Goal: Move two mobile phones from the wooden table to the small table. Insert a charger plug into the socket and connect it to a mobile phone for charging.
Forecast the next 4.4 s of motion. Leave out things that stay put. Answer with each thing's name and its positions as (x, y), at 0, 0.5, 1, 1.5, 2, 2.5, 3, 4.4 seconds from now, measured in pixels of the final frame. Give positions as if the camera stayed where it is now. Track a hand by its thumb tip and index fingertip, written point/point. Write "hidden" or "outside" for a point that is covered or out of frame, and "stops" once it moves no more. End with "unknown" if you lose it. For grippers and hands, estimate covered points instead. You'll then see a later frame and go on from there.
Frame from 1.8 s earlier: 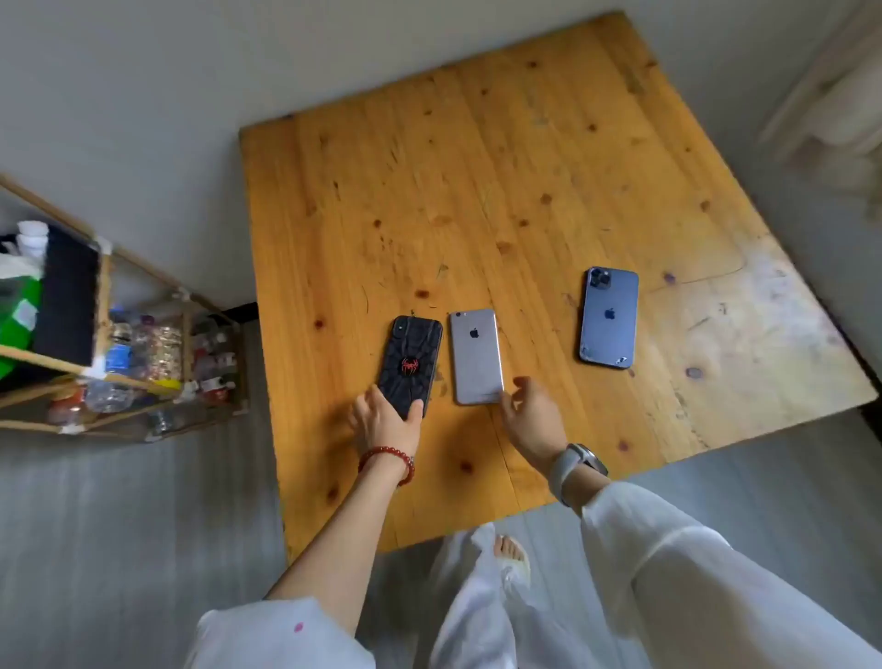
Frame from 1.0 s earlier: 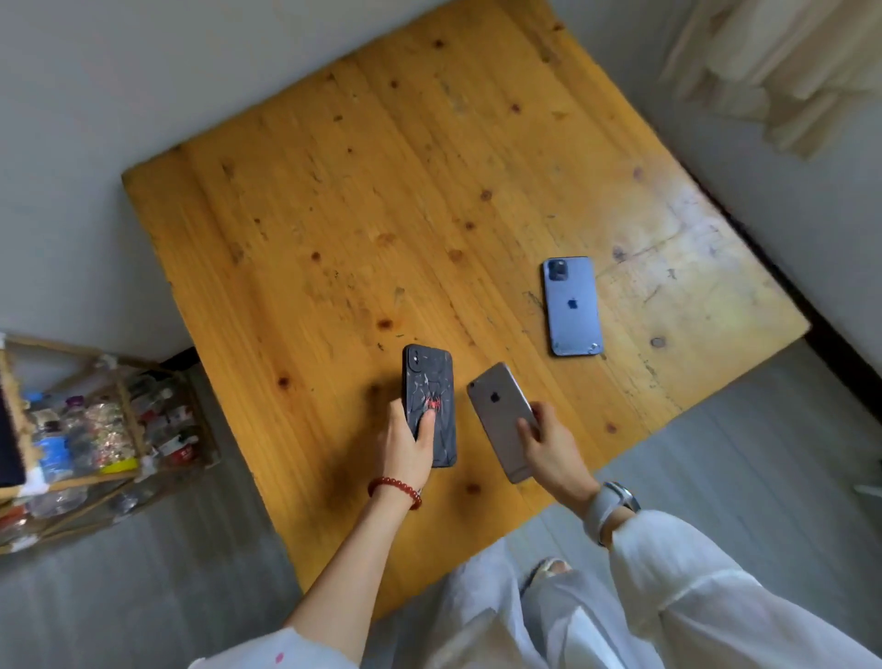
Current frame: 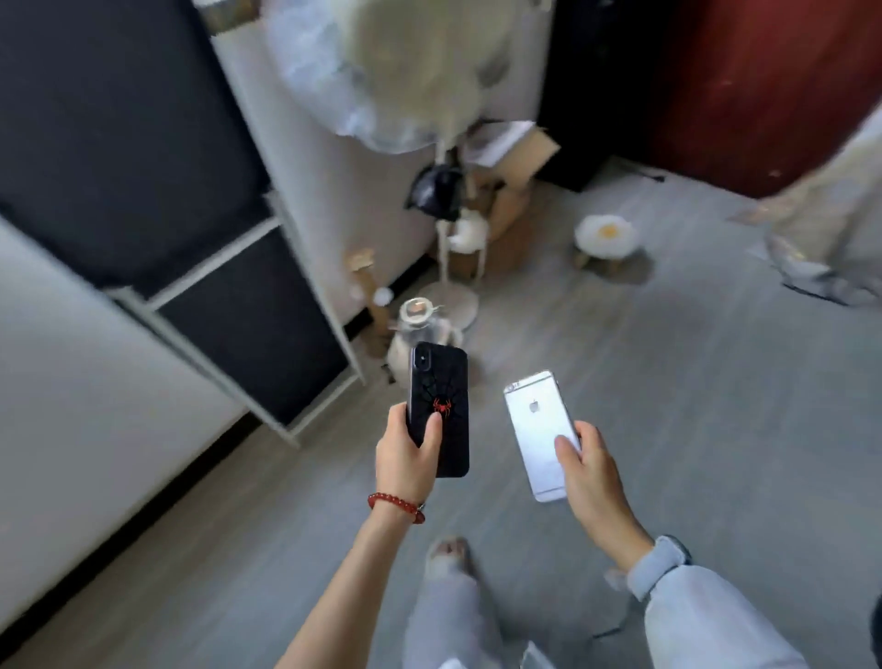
black phone with red spider case: (440, 410) (683, 214) outside outside outside outside outside outside
silver iPhone: (543, 435) (752, 236) outside outside outside outside outside outside
left hand: (435, 412)/(425, 414) (679, 212)/(668, 214) outside outside outside outside outside outside
right hand: (560, 435)/(558, 432) (767, 244)/(766, 243) outside outside outside outside outside outside

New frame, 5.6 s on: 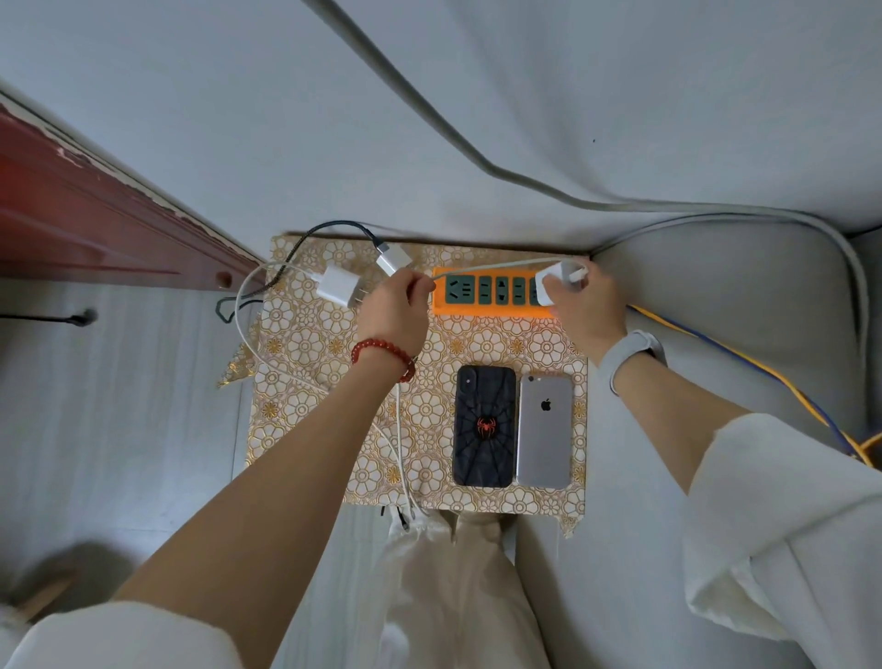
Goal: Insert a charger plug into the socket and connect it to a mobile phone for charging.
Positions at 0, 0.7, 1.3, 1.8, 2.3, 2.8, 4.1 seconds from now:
left hand: (422, 274)/(427, 284) (431, 265)/(437, 275) (428, 270)/(439, 279) (417, 426)/(420, 429) (345, 348)/(370, 353) (409, 457)/(430, 470) (463, 480)/(472, 479)
right hand: (547, 278)/(558, 268) (555, 284)/(556, 261) (541, 286)/(538, 262) (530, 364)/(537, 338) (442, 521)/(431, 533) (534, 456)/(503, 491) (577, 458)/(557, 461)

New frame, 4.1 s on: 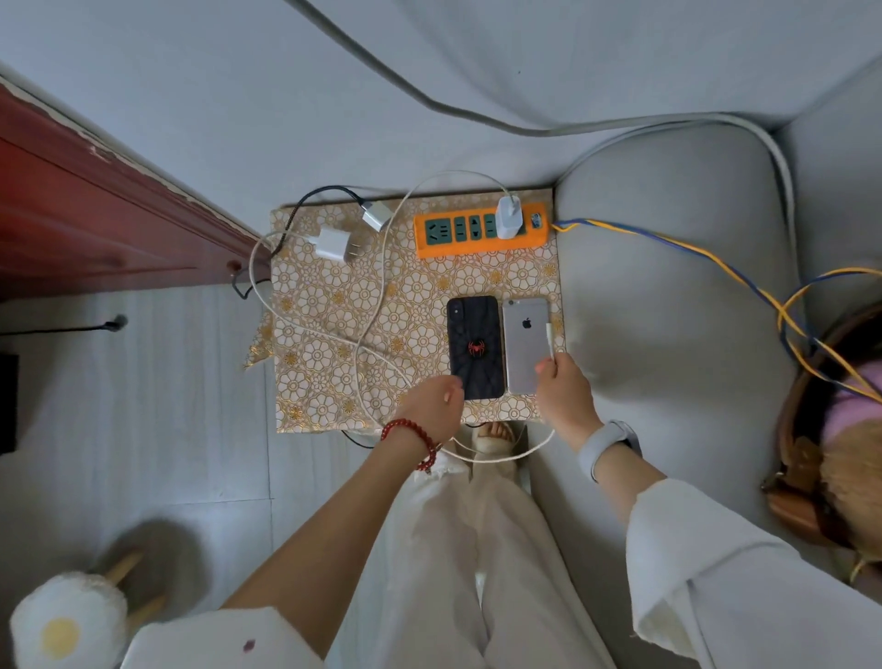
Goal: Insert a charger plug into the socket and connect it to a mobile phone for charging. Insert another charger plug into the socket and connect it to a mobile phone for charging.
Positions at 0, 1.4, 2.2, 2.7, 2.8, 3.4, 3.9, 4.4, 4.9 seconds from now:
silver iPhone: (528, 345) (433, 324) (425, 310) (432, 314) (434, 313) (510, 348) (543, 342) (533, 339) (533, 339)
left hand: (456, 385)/(465, 387) (424, 325)/(425, 320) (417, 310)/(419, 308) (424, 317)/(426, 309) (427, 318)/(427, 311) (493, 345)/(497, 342) (529, 355)/(516, 336) (328, 316)/(307, 292) (271, 273)/(293, 266)
right hand: (551, 356)/(537, 364) (497, 380)/(485, 398) (473, 361)/(464, 380) (476, 372)/(464, 393) (476, 377)/(466, 398) (590, 368)/(576, 355) (600, 374)/(586, 359) (474, 332)/(465, 316) (388, 291)/(390, 250)

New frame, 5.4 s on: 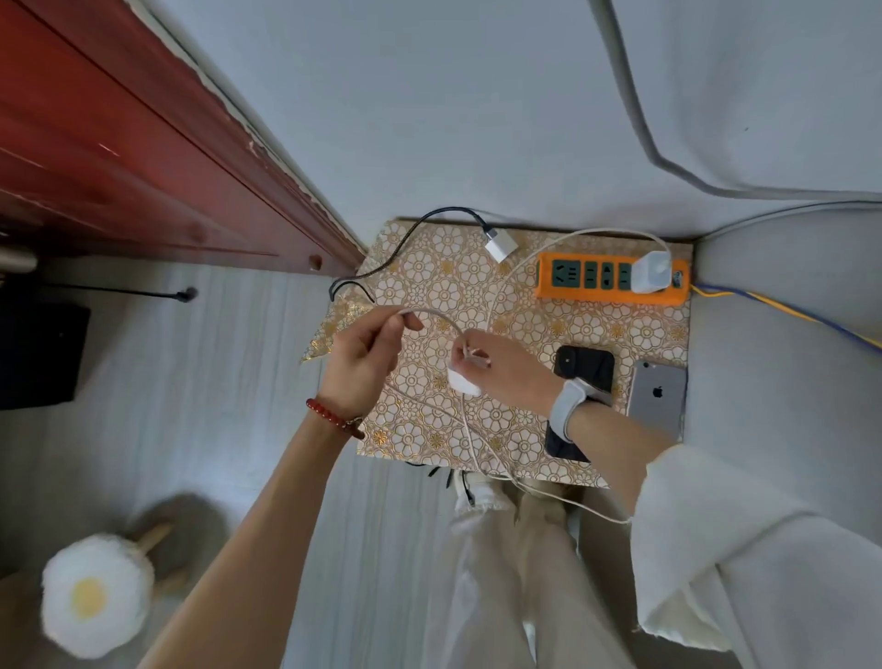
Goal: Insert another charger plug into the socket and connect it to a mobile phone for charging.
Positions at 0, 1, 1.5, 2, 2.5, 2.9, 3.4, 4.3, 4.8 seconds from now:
white charger plug with white cable: (464, 375) (628, 272) (618, 271) stops
left hand: (398, 316)/(420, 325) (537, 273)/(542, 276) (521, 251)/(525, 257) (520, 251)/(523, 256) (497, 333)/(494, 329) (496, 363)/(502, 365) (525, 450)/(532, 406) (477, 448)/(454, 402) (423, 437)/(415, 407)
right hand: (457, 360)/(456, 364) (648, 264)/(640, 263) (630, 261)/(630, 258) (626, 262)/(626, 265) (617, 338)/(617, 316) (508, 448)/(500, 415) (593, 416)/(579, 428) (594, 479)/(586, 492) (667, 471)/(650, 478)

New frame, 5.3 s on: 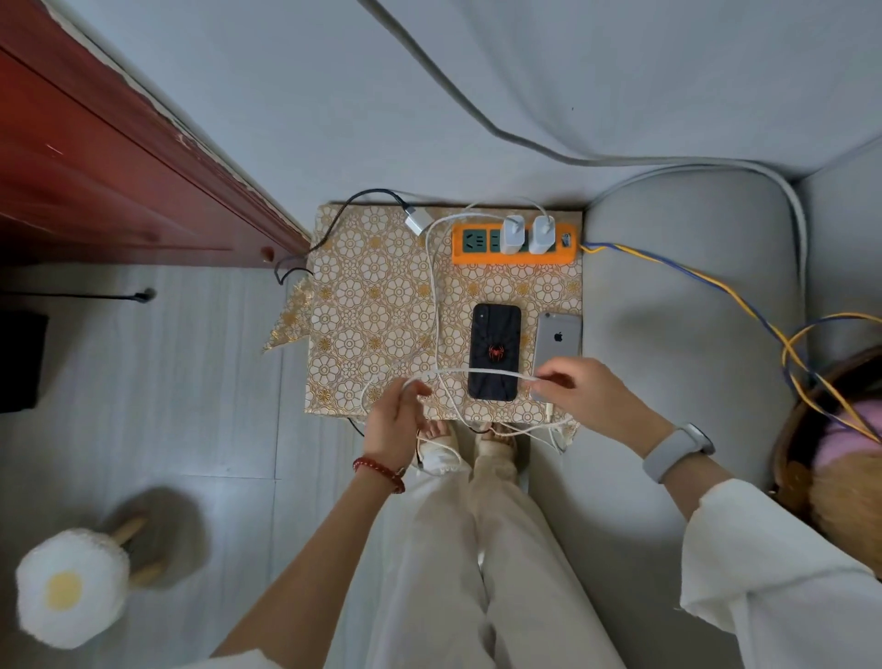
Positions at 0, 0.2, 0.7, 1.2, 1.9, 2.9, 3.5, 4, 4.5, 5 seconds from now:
black phone with red spider case: (495, 352) (495, 352) (495, 352) (495, 352) (495, 352) (496, 351) (506, 357) (476, 342) (472, 327) (478, 334)
left hand: (408, 383)/(431, 396) (389, 388)/(415, 393) (500, 399)/(499, 358) (415, 381)/(398, 340) (379, 387)/(393, 394) (482, 363)/(478, 348) (497, 364)/(491, 360) (464, 353)/(470, 343) (462, 339)/(470, 331) (466, 344)/(469, 337)
right hand: (532, 380)/(527, 387) (538, 387)/(536, 391) (507, 381)/(508, 393) (560, 372)/(562, 396) (632, 327)/(621, 354) (525, 359)/(518, 368) (546, 376)/(530, 372) (519, 383)/(511, 397) (510, 374)/(512, 400) (515, 383)/(526, 413)

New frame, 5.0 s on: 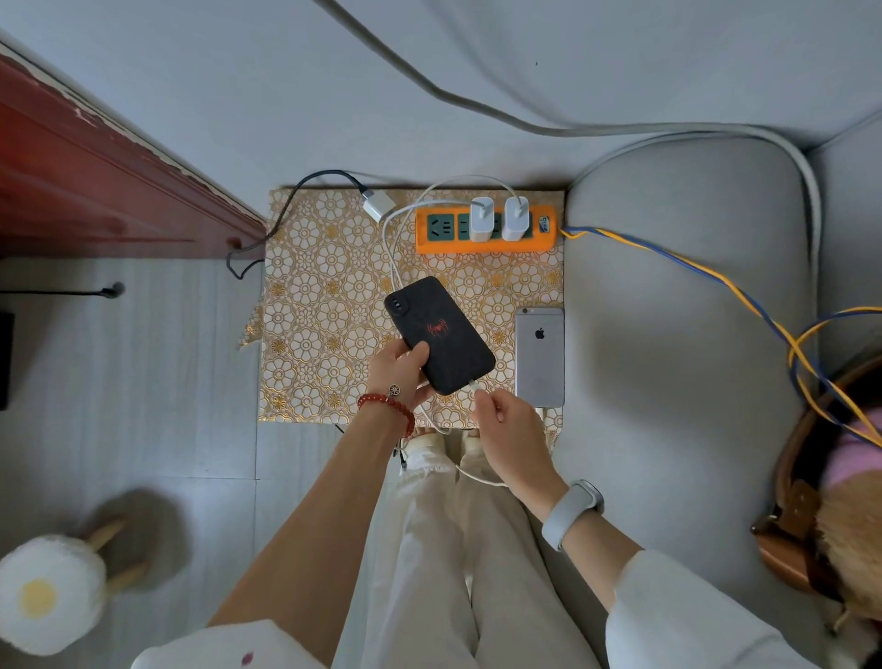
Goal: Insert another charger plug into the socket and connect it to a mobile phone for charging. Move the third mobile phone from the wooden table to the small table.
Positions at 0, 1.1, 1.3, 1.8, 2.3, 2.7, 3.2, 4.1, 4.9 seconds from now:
black phone with red spider case: (440, 334) (465, 363) (478, 362) (486, 358) (474, 348) (474, 348) hidden hidden hidden
left hand: (426, 346)/(432, 337) (447, 371)/(455, 358) (458, 369)/(458, 360) (484, 372)/(456, 350) (205, 420)/(199, 391) outside unknown
right hand: (480, 391)/(490, 426) (508, 409)/(503, 425) (528, 402)/(524, 371) (517, 406)/(517, 364) (344, 407)/(340, 394) outside unknown

